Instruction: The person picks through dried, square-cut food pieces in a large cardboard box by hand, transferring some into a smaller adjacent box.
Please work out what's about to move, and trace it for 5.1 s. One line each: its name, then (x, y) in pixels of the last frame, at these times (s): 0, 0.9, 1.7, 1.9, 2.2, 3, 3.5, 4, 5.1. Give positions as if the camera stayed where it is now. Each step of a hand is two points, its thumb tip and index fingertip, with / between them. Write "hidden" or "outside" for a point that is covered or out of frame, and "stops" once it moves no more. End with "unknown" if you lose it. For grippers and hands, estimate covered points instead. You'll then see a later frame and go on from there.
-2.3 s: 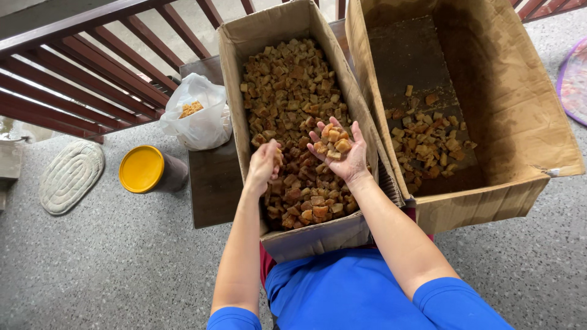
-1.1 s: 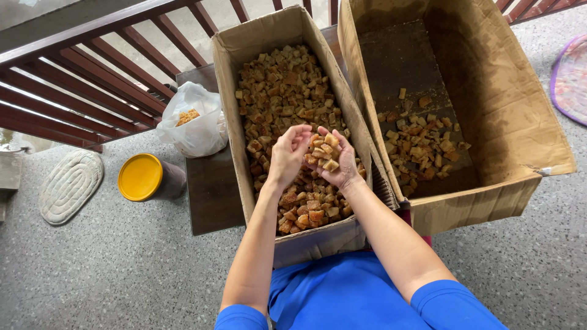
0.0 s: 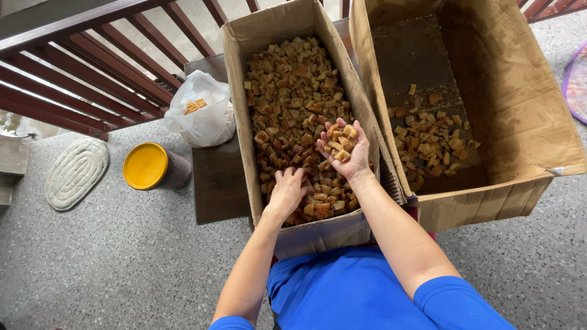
handful of dried golden-brown food cubes: (340, 143) (334, 143) (331, 146) (336, 146) (331, 144) (330, 145) (337, 140) (443, 131) hidden
left hand: (309, 191)/(305, 171) (317, 141)/(314, 140) (324, 133)/(325, 127) (331, 132)/(330, 122) (296, 125)/(301, 114) (319, 126)/(316, 116) (306, 135)/(307, 129) (298, 146)/(294, 142) (326, 198)/(304, 171)
right hand: (358, 121)/(342, 121) (353, 123)/(330, 118) (348, 125)/(326, 122) (346, 124)/(324, 123) (349, 122)/(327, 118) (346, 124)/(323, 120) (358, 118)/(332, 117) (465, 104)/(447, 106) (321, 201)/(308, 170)

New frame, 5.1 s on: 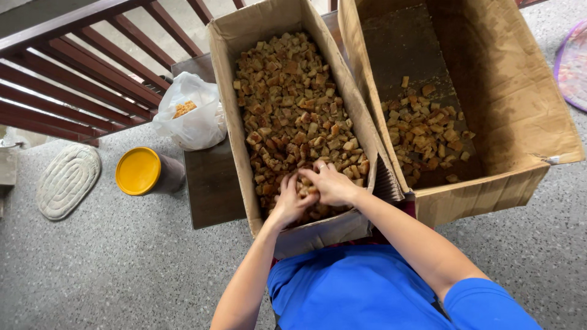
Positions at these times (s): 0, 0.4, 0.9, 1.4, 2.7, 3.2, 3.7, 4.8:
handful of dried golden-brown food cubes: (309, 185) (311, 142) (315, 136) (318, 143) (307, 150) (308, 154) (305, 156) (321, 145)
left hand: (319, 197)/(296, 171) (281, 154)/(280, 144) (295, 158)/(296, 142) (287, 142)/(294, 148) (294, 146)/(289, 134) (285, 144)/(288, 136) (283, 144)/(289, 145) (276, 137)/(279, 123)
right hand: (315, 200)/(299, 170) (319, 135)/(310, 123) (333, 122)/(315, 118) (333, 121)/(319, 132) (305, 138)/(297, 136) (308, 137)/(299, 137) (303, 142)/(295, 144) (343, 119)/(310, 117)

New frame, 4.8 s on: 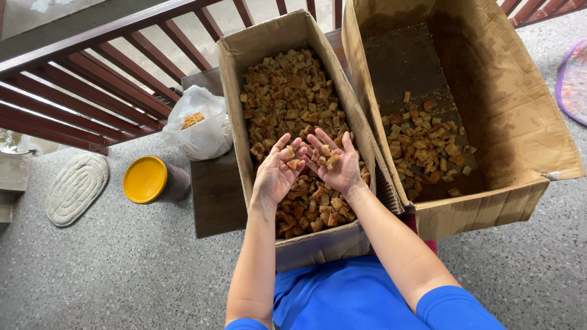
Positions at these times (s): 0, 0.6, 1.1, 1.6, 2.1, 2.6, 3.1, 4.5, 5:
handful of dried golden-brown food cubes: (327, 158) (335, 159) (331, 160) (317, 168) (327, 159) (318, 167) stops
left hand: (284, 149)/(287, 135) (296, 151)/(296, 137) (279, 157)/(291, 155) (297, 144)/(300, 151) (289, 148)/(299, 152) (298, 150)/(302, 155) (299, 150)/(302, 147) (304, 157)/(302, 142) (267, 148)/(266, 141)
right hand: (349, 133)/(317, 130) (343, 135)/(332, 138) (340, 134)/(325, 137) (310, 153)/(302, 148) (328, 146)/(318, 136) (314, 149)/(309, 151) (311, 152)/(304, 155) (316, 148)/(301, 151) (308, 158)/(307, 161)

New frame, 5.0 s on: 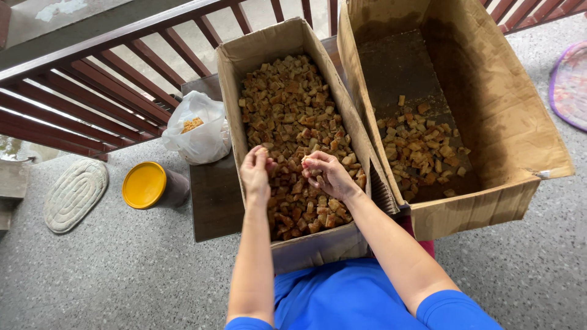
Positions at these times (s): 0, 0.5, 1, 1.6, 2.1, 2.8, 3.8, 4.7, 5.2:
handful of dried golden-brown food cubes: (315, 169) (314, 168) (314, 169) (331, 156) (341, 153) (337, 156) (336, 157) (348, 151) (340, 153)
left hand: (268, 150)/(267, 144) (299, 160)/(300, 148) (304, 159)/(305, 151) (305, 146)/(306, 136) (305, 173)/(304, 163) (290, 162)/(299, 159) (331, 142)/(327, 137) (286, 140)/(285, 132) (317, 149)/(316, 136)
right hand: (309, 160)/(307, 163) (315, 151)/(304, 153) (316, 151)/(304, 155) (345, 135)/(327, 133) (352, 135)/(343, 130) (345, 137)/(333, 132) (346, 138)/(330, 133) (358, 136)/(348, 130) (348, 136)/(337, 130)

